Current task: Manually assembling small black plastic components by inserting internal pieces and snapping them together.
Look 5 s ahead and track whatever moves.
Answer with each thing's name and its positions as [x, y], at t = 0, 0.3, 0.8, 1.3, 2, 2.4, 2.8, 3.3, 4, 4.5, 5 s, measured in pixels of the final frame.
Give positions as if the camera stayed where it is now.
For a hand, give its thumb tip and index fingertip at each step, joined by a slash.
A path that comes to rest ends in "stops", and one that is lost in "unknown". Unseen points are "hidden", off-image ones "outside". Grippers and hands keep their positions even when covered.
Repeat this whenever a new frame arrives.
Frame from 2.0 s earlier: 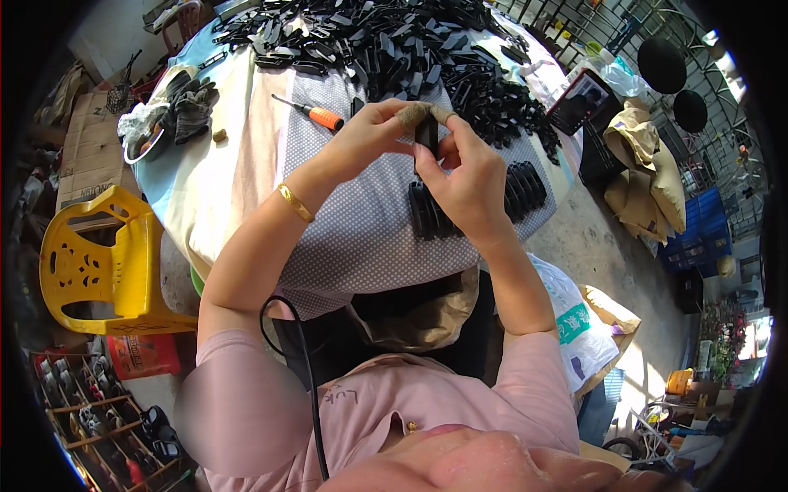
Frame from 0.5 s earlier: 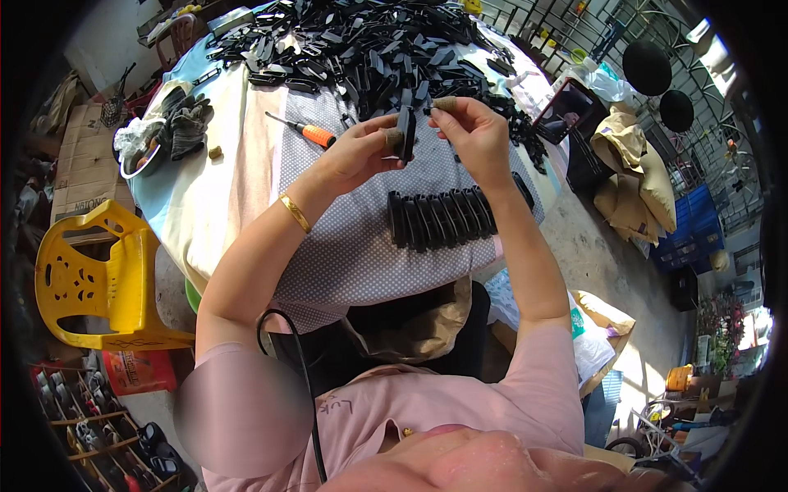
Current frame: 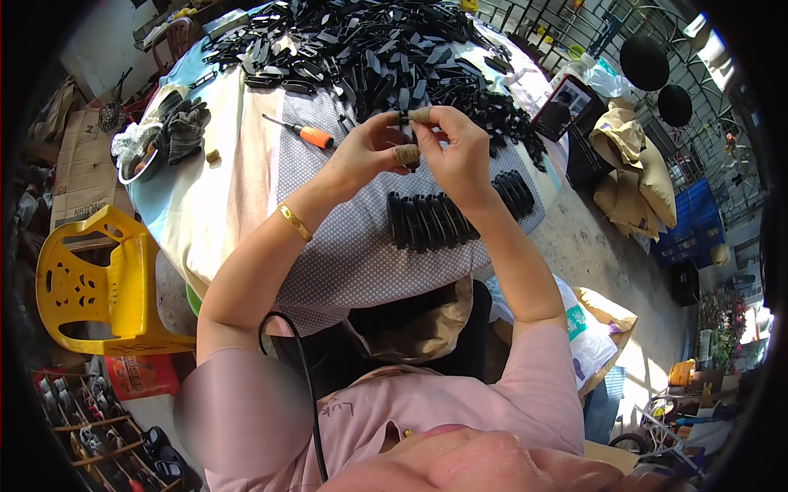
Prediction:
black plastic component: [406, 133] [412, 140] [407, 137] [400, 152] [383, 218] stops
black plastic component: hidden hidden hidden [383, 120] [397, 134] [400, 139] [399, 139] [420, 157] [416, 148] [393, 180] [369, 214]
left hand: [412, 144]/[412, 127] [399, 133]/[408, 123] [399, 130]/[411, 116] [386, 115]/[387, 107] [376, 139]/[379, 126] [380, 147]/[382, 138] [393, 142]/[397, 127] [411, 148]/[433, 144] [410, 144]/[424, 132] [351, 136]/[367, 123] [335, 143]/[353, 128]
right hand: [417, 124]/[419, 116] [422, 122]/[426, 116] [418, 128]/[422, 119] [398, 163]/[404, 137] [419, 141]/[418, 131] [408, 146]/[413, 138] [432, 130]/[427, 122] [447, 140]/[447, 135] [417, 159]/[427, 144] [361, 205]/[366, 188] [444, 291]/[428, 224]

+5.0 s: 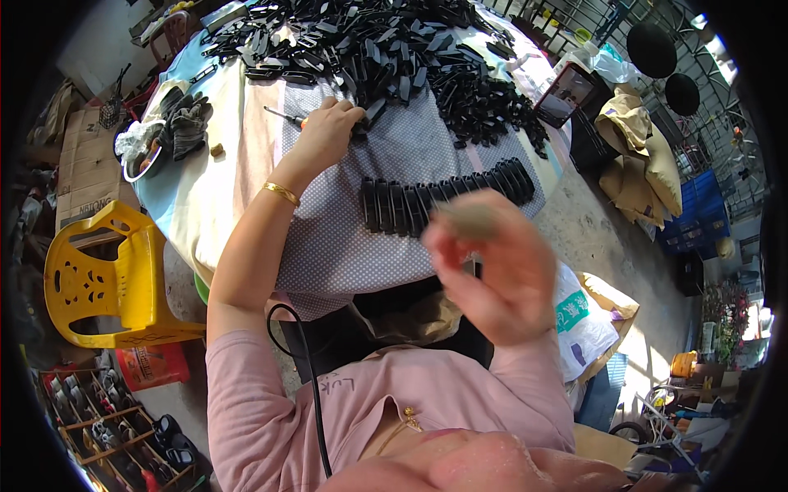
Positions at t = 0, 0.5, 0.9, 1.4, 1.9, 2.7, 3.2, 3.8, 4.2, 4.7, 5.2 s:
black plastic component: [368, 117] [371, 109] [360, 107] [398, 125] [404, 135] [403, 136] [399, 121] [405, 126] [401, 127] [393, 115] [377, 155]
left hand: [341, 131]/[359, 116] [366, 119]/[364, 104] [365, 115]/[353, 91] [387, 115]/[404, 114] [395, 124]/[410, 121] [397, 127]/[409, 121] [393, 115]/[406, 106] [395, 117]/[414, 112] [400, 119]/[414, 108] [380, 91]/[395, 85] [388, 126]/[376, 110]
right hand: [441, 283]/[424, 223] [384, 402]/[303, 300] [414, 151]/[407, 142] [470, 141]/[463, 137] [467, 138]/[474, 137] [470, 148]/[468, 142] [422, 120]/[424, 112] [431, 109]/[432, 101] [421, 122]/[423, 114] [393, 125]/[405, 98] [350, 204]/[363, 195]

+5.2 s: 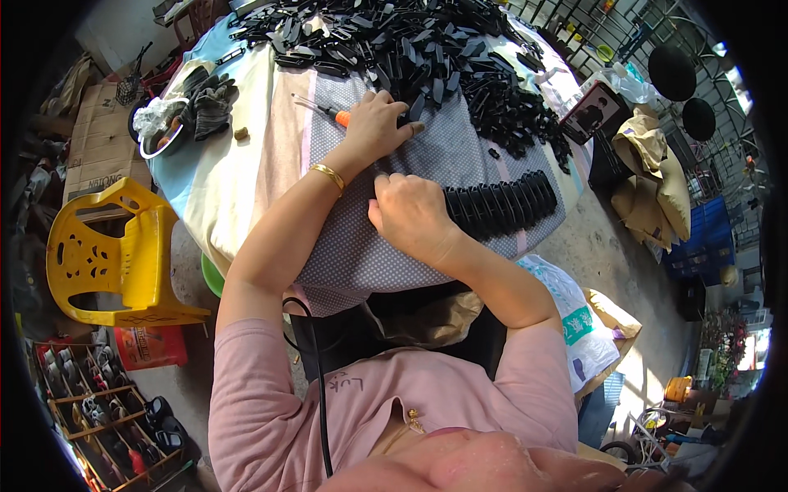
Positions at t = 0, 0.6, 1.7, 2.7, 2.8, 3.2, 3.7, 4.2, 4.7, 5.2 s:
black plastic component: [418, 157] [397, 204] stops
black plastic component: hidden [424, 126] [452, 129] [391, 185] [389, 187] [371, 205] stops
black plastic component: hidden hidden hidden hidden hidden hidden hidden [395, 107] [406, 94] [433, 128]
left hand: [412, 127]/[401, 110] [406, 133]/[412, 120] [440, 132]/[451, 110] [392, 120]/[401, 107] [391, 121]/[399, 109] [404, 124]/[418, 98] [397, 124]/[399, 110] [398, 119]/[388, 100] [399, 108]/[393, 82] [446, 150]/[442, 124]
right hand: [372, 203]/[386, 195] [484, 154]/[487, 148] [468, 115]/[470, 110] [358, 197]/[371, 184] [358, 200]/[372, 186] [426, 146]/[431, 134] [449, 138]/[455, 132] [454, 126]/[453, 113] [454, 123]/[455, 116] [452, 125]/[457, 121]

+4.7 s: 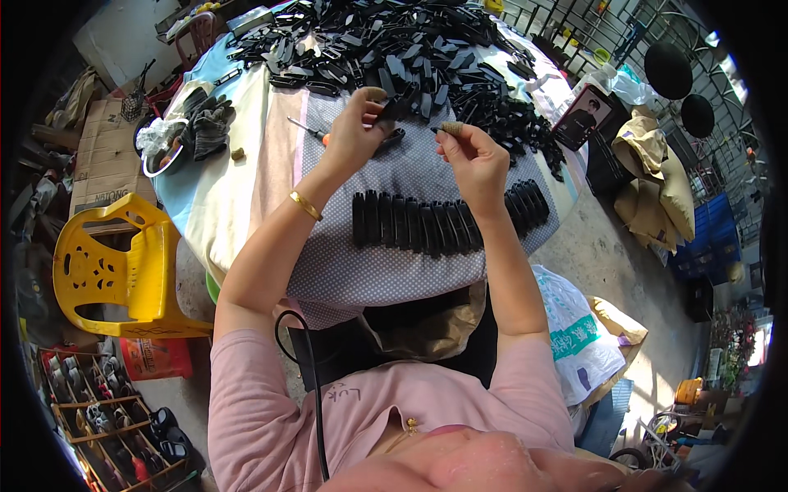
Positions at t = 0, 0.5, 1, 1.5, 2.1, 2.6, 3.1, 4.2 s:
black plastic component: [390, 111] [412, 144] [418, 151] [412, 141] [368, 192] [344, 222] stops
black plastic component: hidden hidden hidden hidden [390, 138] [373, 117] [401, 139] [412, 149]
small black plastic insert: hidden hidden hidden hidden [460, 158] [465, 154] [444, 162] hidden
left hand: [387, 124]/[380, 100] [432, 164]/[428, 138] [419, 141]/[433, 132] [397, 104]/[417, 119] [396, 146]/[387, 134] [375, 105]/[384, 107] [397, 128]/[411, 125] [419, 146]/[430, 138]
right hand: [438, 137]/[439, 130] [435, 140]/[440, 135] [436, 143]/[440, 135] [416, 141]/[425, 113] [333, 221]/[339, 213] [464, 160]/[472, 155] [451, 163]/[445, 152] [427, 139]/[429, 130]

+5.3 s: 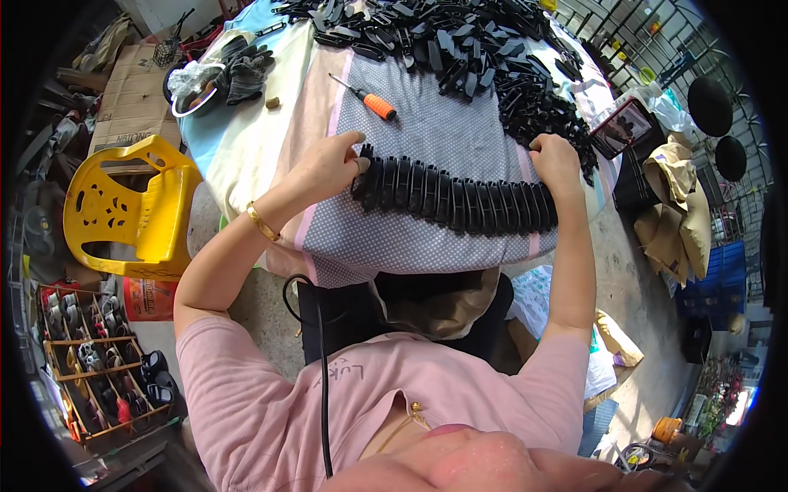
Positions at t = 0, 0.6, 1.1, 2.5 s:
black plastic component: hidden hidden [452, 74] [446, 126]
left hand: [362, 167]/[364, 143] [444, 91]/[430, 76] [454, 83]/[446, 72] [436, 106]/[454, 102]
right hand: [533, 154]/[535, 147] [502, 92]/[507, 81] [507, 96]/[506, 93] [464, 111]/[467, 103]

